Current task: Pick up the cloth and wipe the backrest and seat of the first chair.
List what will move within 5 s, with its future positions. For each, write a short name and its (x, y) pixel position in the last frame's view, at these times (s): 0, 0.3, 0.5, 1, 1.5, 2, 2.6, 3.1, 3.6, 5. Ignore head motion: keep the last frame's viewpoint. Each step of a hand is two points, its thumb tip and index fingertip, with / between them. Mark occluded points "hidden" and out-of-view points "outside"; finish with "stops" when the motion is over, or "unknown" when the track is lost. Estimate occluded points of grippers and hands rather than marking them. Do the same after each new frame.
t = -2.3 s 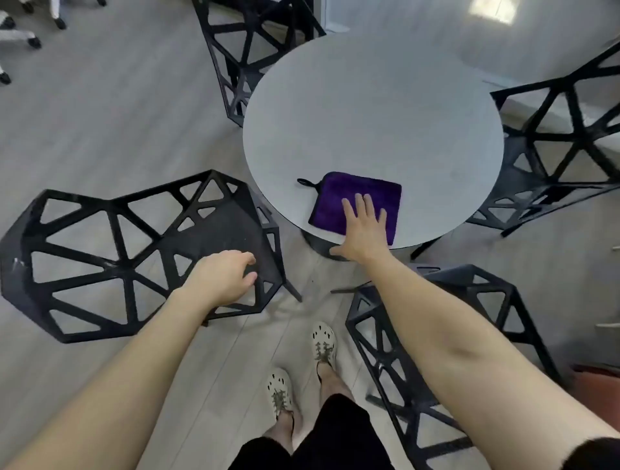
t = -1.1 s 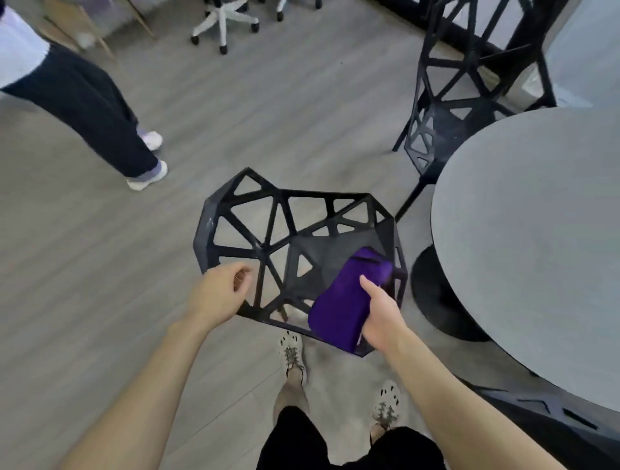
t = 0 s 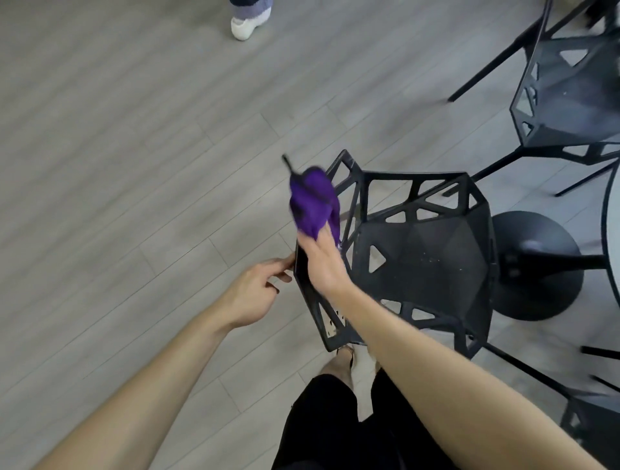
purple cloth: (314, 202) (329, 184) (314, 280) (325, 196) (320, 254) (336, 350) (339, 260) (369, 263) (337, 231) (347, 155)
left hand: (262, 290)/(298, 258) (265, 296)/(296, 254) (266, 304)/(297, 275) (269, 316)/(295, 260) (268, 317)/(291, 257) (277, 314)/(286, 253) (288, 216)/(293, 201) (315, 225)/(300, 196) (303, 230)/(302, 196) (305, 204)/(303, 173)
right hand: (302, 230)/(302, 208) (312, 210)/(310, 200) (313, 315)/(299, 292) (310, 227)/(308, 207) (308, 279)/(307, 260) (332, 374)/(320, 354) (321, 284)/(316, 270) (384, 255)/(381, 254) (325, 255)/(320, 249) (336, 170)/(332, 167)

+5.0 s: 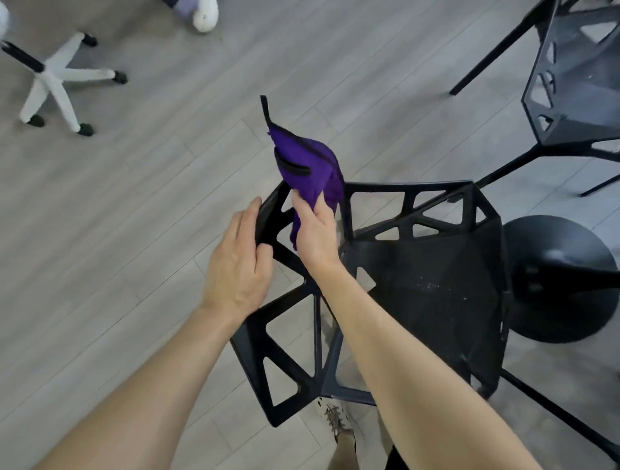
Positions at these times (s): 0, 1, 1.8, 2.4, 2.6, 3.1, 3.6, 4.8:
purple cloth: (310, 174) (306, 199) (350, 203) (331, 258) (294, 238) (373, 283) (322, 311) (317, 364)
left hand: (256, 242)/(255, 200) (268, 257)/(256, 197) (271, 256)/(261, 192) (242, 249)/(233, 226) (241, 322)/(222, 281) (276, 377)/(233, 353) (274, 385)/(229, 354) (287, 402)/(237, 349)
right hand: (297, 194)/(295, 189) (295, 226)/(287, 222) (328, 224)/(322, 228) (332, 263)/(328, 265) (312, 299)/(288, 253) (387, 275)/(385, 269) (338, 349)/(323, 338) (332, 398)/(327, 405)

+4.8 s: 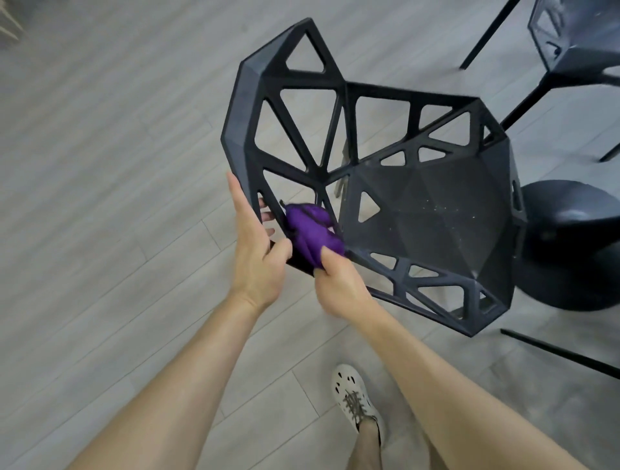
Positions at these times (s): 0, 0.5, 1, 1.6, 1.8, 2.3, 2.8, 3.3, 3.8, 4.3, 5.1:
purple cloth: (313, 233) (319, 241) (346, 248) (348, 278) (356, 275) (356, 278) (433, 313) (553, 357) (448, 288) (393, 328) (358, 274)
black lattice chair: (378, 192) (378, 192) (378, 192) (378, 192) (378, 192) (378, 192) (378, 192) (379, 191) (348, 226) (340, 231) (349, 241)
left hand: (278, 241)/(231, 172) (289, 251)/(235, 174) (303, 253)/(237, 172) (300, 255)/(234, 173) (301, 255)/(235, 173) (295, 262)/(234, 173) (354, 334)/(368, 272) (440, 337)/(442, 314) (349, 358)/(350, 318) (319, 309)/(298, 300) (312, 307)/(300, 303)
right hand: (327, 274)/(321, 271) (346, 290)/(332, 282) (363, 280)/(344, 254) (347, 305)/(319, 259) (379, 287)/(366, 251) (391, 298)/(361, 273) (479, 356)/(431, 323) (576, 344)/(576, 329) (454, 338)/(443, 317) (376, 346)/(374, 314) (349, 293)/(333, 273)

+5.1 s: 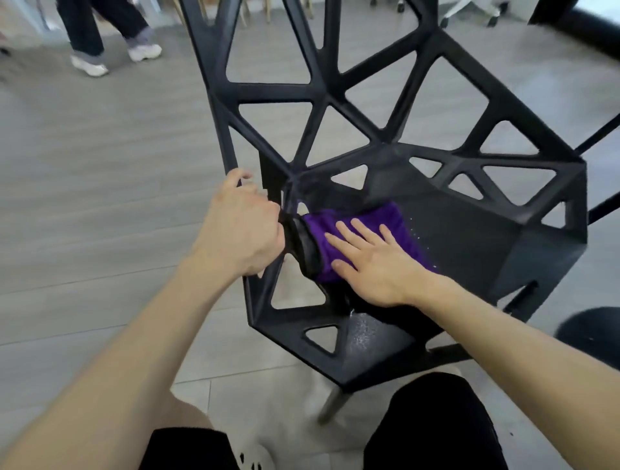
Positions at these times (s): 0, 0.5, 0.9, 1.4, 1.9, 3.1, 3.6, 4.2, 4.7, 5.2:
purple cloth: (360, 242) (330, 189) (336, 192) (327, 180) (310, 196) (292, 225) (286, 265) (399, 190) (436, 251) (382, 166)
left hand: (276, 216)/(265, 228) (269, 219)/(268, 214) (275, 216)/(273, 207) (264, 206)/(265, 160) (226, 199)/(216, 162) (226, 198)/(216, 160) (227, 199)/(215, 160) (316, 221)/(325, 212) (333, 238)/(341, 243) (332, 239)/(351, 233)
right hand: (335, 258)/(329, 229) (300, 196)/(305, 177) (303, 196)/(312, 178) (310, 179)/(312, 173) (295, 195)/(291, 180) (297, 231)/(284, 216) (292, 279)/(278, 255) (389, 202)/(387, 183) (404, 250)/(398, 232) (365, 179)/(367, 156)

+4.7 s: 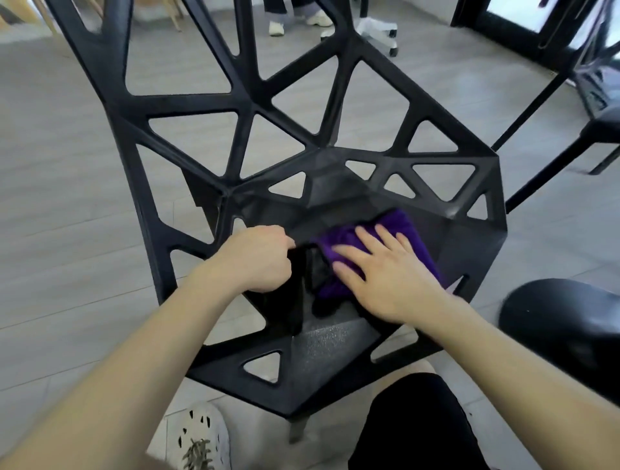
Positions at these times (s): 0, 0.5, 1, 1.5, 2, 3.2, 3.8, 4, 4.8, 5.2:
purple cloth: (373, 257) (320, 172) (389, 280) (382, 272) (485, 206) (456, 242) (464, 232) (466, 184) (434, 126) (392, 86)
left hand: (272, 254)/(283, 257) (271, 255)/(292, 244) (261, 258)/(287, 250) (282, 239)/(282, 248) (351, 249)/(387, 234) (330, 242)/(381, 237) (336, 249)/(377, 240) (338, 246)/(373, 242) (361, 190)/(367, 176) (325, 158)/(312, 149)
right hand: (340, 260)/(337, 240) (304, 187)/(304, 162) (339, 287)/(351, 255) (339, 272)/(361, 244) (458, 205)/(516, 202) (426, 240)/(479, 228) (423, 217)/(512, 207) (434, 181)/(511, 168) (405, 85)/(432, 120) (355, 46)/(380, 76)

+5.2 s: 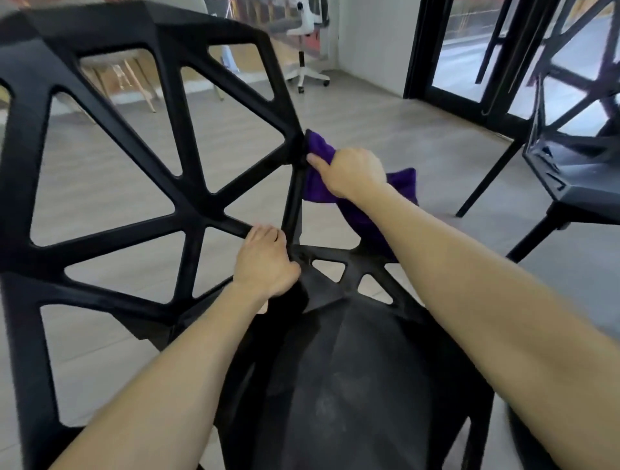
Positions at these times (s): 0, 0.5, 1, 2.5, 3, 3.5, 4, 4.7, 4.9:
purple cloth: (354, 189) (373, 202) (427, 248) (304, 254) (323, 251) (356, 258) (387, 274) (331, 296) (239, 300)
left hand: (291, 265)/(278, 249) (288, 257)/(282, 255) (282, 262)/(275, 251) (255, 283)/(245, 272) (252, 289)/(245, 275) (253, 288)/(246, 274) (313, 303)/(322, 275) (287, 303)/(308, 282) (197, 309)/(210, 297)
right hand: (311, 154)/(341, 179) (331, 167)/(356, 190) (404, 233)/(431, 229) (319, 266)/(315, 248) (339, 261)/(338, 257) (372, 279)/(364, 262) (400, 309)/(387, 267) (346, 316)/(337, 273) (259, 325)/(245, 293)

